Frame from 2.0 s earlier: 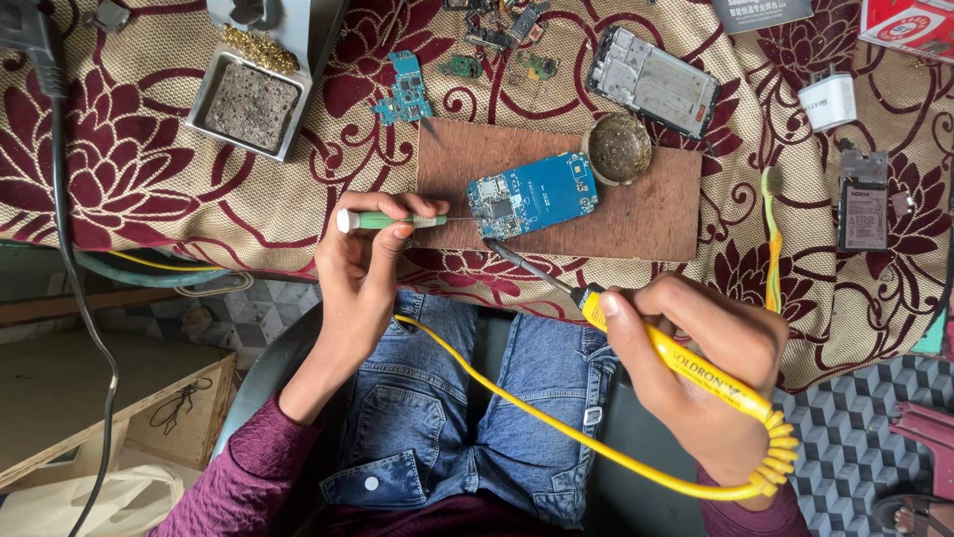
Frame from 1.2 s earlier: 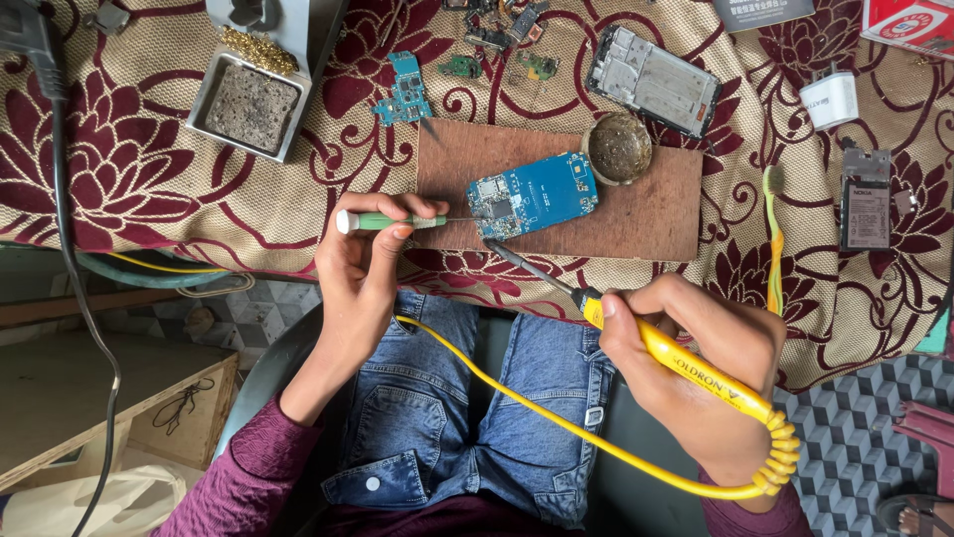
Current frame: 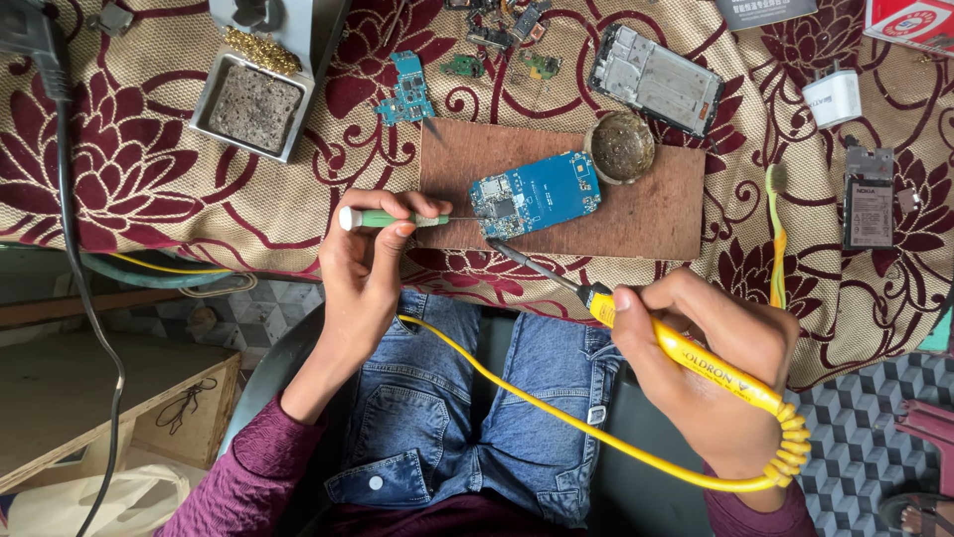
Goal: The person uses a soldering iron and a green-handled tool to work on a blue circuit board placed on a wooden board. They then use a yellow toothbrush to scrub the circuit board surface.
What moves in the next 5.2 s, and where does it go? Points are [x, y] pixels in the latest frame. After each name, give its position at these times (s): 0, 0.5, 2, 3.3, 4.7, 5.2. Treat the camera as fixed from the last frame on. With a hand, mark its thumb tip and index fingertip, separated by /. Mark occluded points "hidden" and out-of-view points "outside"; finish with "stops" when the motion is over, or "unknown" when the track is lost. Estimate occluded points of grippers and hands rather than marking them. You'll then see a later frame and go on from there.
yellow soldering iron: [662, 339] [663, 338] [744, 278] [755, 283] [752, 292] [748, 293]
green-handled screwdriver: [402, 219] [396, 224] [393, 248] [398, 252] [397, 252] hidden
round flux tin: [620, 148] [620, 148] [617, 178] [612, 188] stops
left hand: [417, 228]/[414, 220] [402, 224]/[399, 216] [399, 250]/[396, 240] stops
right hand: [628, 299]/[653, 322] [624, 299]/[638, 323] [734, 239]/[737, 266] [743, 244]/[746, 269] [741, 252]/[746, 274] [736, 252]/[741, 275]

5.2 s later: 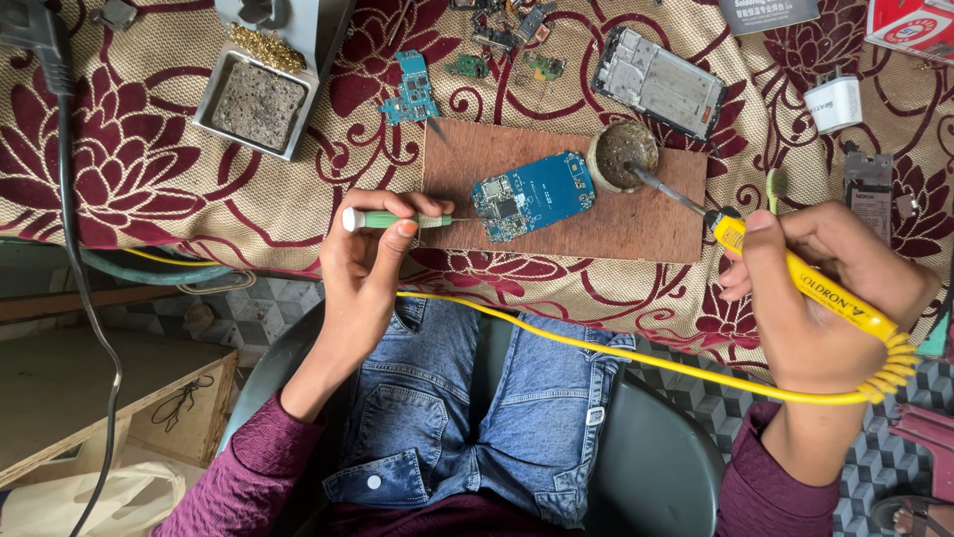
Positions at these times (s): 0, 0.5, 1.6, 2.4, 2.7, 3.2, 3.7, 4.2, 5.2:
yellow soldering iron: [769, 258] [771, 260] [710, 305] [694, 317] [682, 319] [681, 314] [665, 312] [658, 280] [672, 277]
green-handled screwdriver: hidden hidden [415, 216] [413, 212] [414, 208] [414, 210] [528, 104] [532, 90] [522, 74]
large blue circuit board: [534, 195] [534, 195] [534, 195] [534, 195] [534, 195] [534, 195] [534, 195] [541, 176] [564, 166]
round flux tin: [623, 155] [623, 155] [623, 155] [623, 155] [623, 155] [623, 155] [623, 155] [623, 155] [514, 175]
right hand: [756, 216]/[761, 240] [758, 219]/[765, 240] [685, 277]/[687, 288] [657, 293]/[668, 294] [646, 288]/[666, 299] [642, 284]/[659, 298] [625, 285]/[638, 300] [620, 262]/[630, 273] [636, 257]/[642, 271]

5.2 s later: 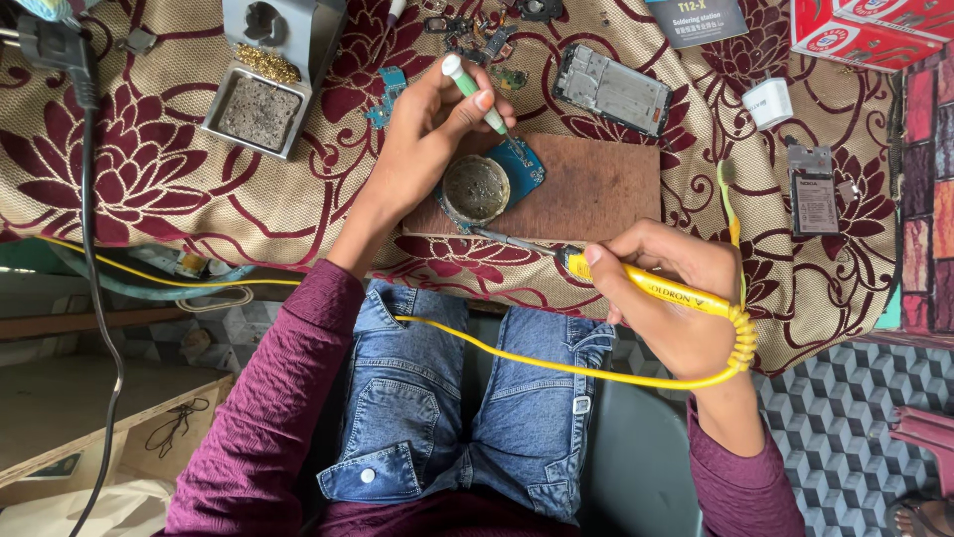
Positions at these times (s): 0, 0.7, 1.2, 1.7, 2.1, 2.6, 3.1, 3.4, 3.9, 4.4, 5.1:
yellow soldering iron: [626, 276] [658, 257] [626, 228] [723, 251] [743, 242] [773, 247] [752, 254] [771, 254] [789, 202] [779, 211] [756, 229]
green-handled screwdriver: [480, 100] [472, 92] [455, 81] [470, 97] [472, 100] [469, 105] stops
large blue circuit board: [516, 176] [502, 197] [521, 181] stops
round flux tin: [475, 189] [486, 163] [485, 163] [597, 174] [600, 176] [619, 191] [628, 168] [640, 185] [624, 184] [633, 169] [630, 167]
left hand: [492, 93]/[495, 91] [481, 76]/[487, 78] [458, 57]/[466, 58] [478, 88]/[481, 87] [478, 94]/[483, 91] [479, 98]/[482, 98] [478, 99]/[480, 98] [475, 96]/[477, 98] stops
right hand: [592, 259]/[599, 273] [629, 232]/[633, 250] [601, 199]/[605, 212] [702, 220]/[713, 227] [714, 211]/[721, 218] [727, 249]/[731, 217] [719, 252]/[721, 227] [748, 233]/[754, 227] [765, 168]/[754, 172] [749, 178]/[746, 176] [733, 194]/[729, 193]

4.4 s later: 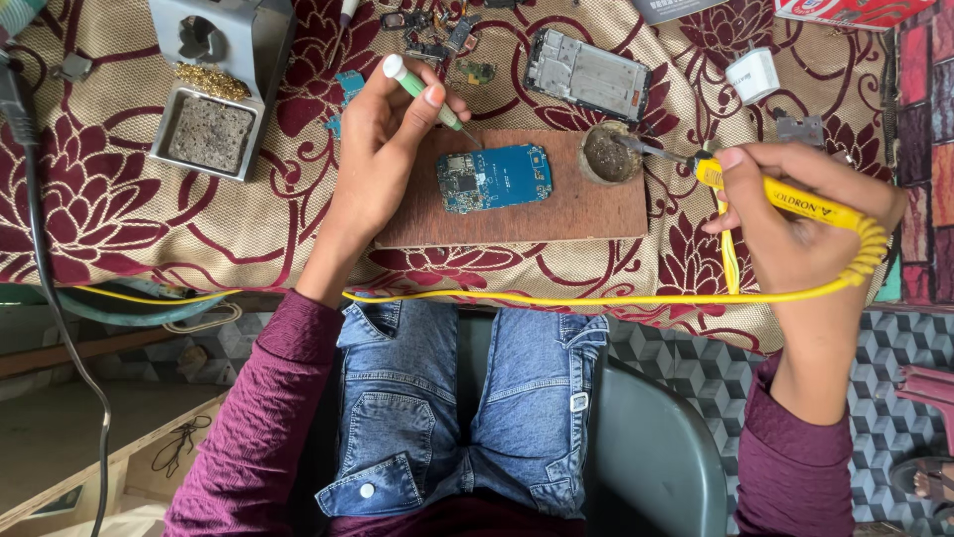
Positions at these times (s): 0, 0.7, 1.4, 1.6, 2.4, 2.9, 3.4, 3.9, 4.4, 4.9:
yellow soldering iron: [763, 188] [741, 207] [687, 226] [667, 231] [661, 251] [651, 261] [652, 260] [643, 251] stops
green-handled screwdriver: [431, 98] [431, 99] [434, 120] [434, 119] [433, 117] [433, 116] [435, 114] [420, 109] [431, 112] [434, 113]
left hand: [435, 90]/[441, 91] [435, 86]/[441, 87] [438, 116]/[444, 112] [438, 115]/[447, 111] [438, 111]/[446, 109] [439, 112]/[445, 109] [440, 107]/[446, 106] [422, 99]/[431, 99] [435, 105]/[441, 105] [435, 109]/[444, 103]
right hand: [730, 155]/[727, 153] [715, 172]/[711, 171] [725, 213]/[685, 210] [693, 236]/[671, 209] [685, 234]/[654, 235] [658, 245]/[640, 242] [613, 230]/[614, 230] [608, 254]/[605, 238] stops

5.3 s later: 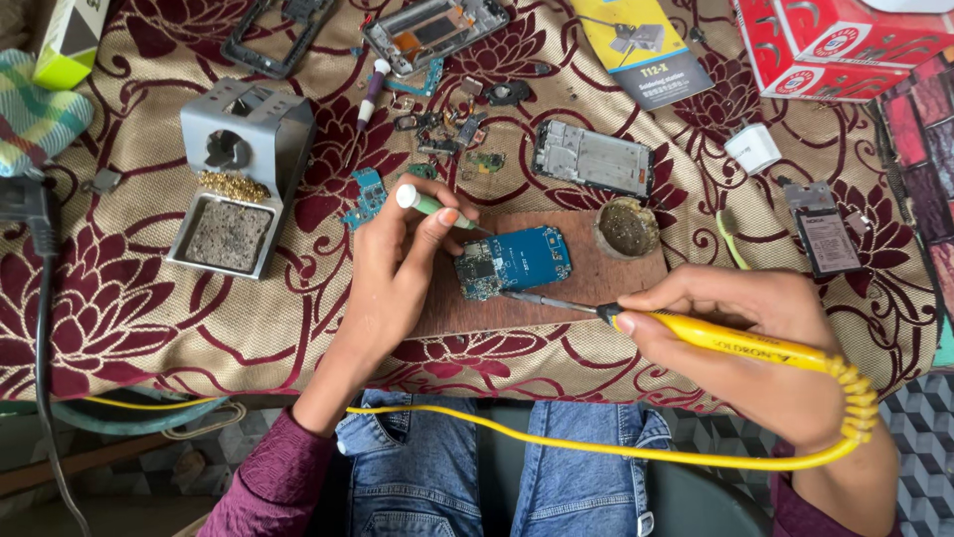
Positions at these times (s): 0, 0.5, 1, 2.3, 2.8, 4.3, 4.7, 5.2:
yellow soldering iron: [678, 328] [688, 345] [688, 356] [694, 345] [793, 312] [721, 326] [669, 333] [667, 337]
right hand: [638, 340]/[634, 323] [645, 354]/[638, 334] [648, 366]/[636, 343] [681, 374]/[655, 324] [792, 324]/[787, 295] [672, 298]/[658, 268] [648, 315]/[635, 294] [636, 324]/[624, 303]

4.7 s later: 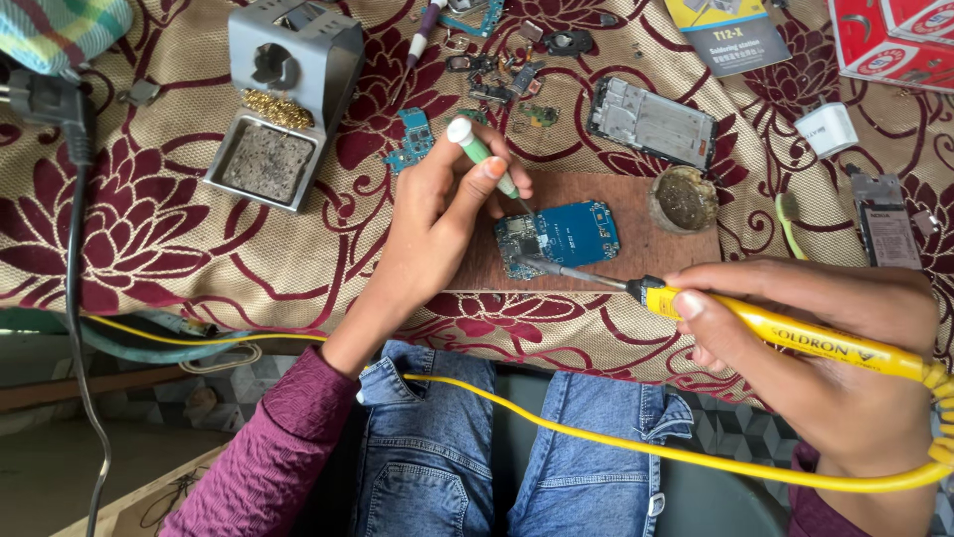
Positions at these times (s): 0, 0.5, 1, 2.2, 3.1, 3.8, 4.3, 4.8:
yellow soldering iron: [723, 313] [720, 317] [715, 318] [713, 309] [705, 311] [707, 300] stops
green-handled screwdriver: [492, 167] [493, 166] [495, 166] [491, 162] [486, 163] [506, 170] [534, 181] [534, 181]
left hand: [495, 158]/[508, 160] [498, 156]/[510, 159] [500, 156]/[512, 159] [497, 153]/[509, 156] [494, 156]/[503, 153] [520, 179]/[528, 169] [541, 180]/[557, 173] [536, 184]/[548, 180]
right hand: [702, 292]/[690, 269] [688, 300]/[677, 277] [684, 303]/[674, 276] [679, 300]/[674, 278] [671, 307]/[662, 282] [674, 302]/[664, 274] stops

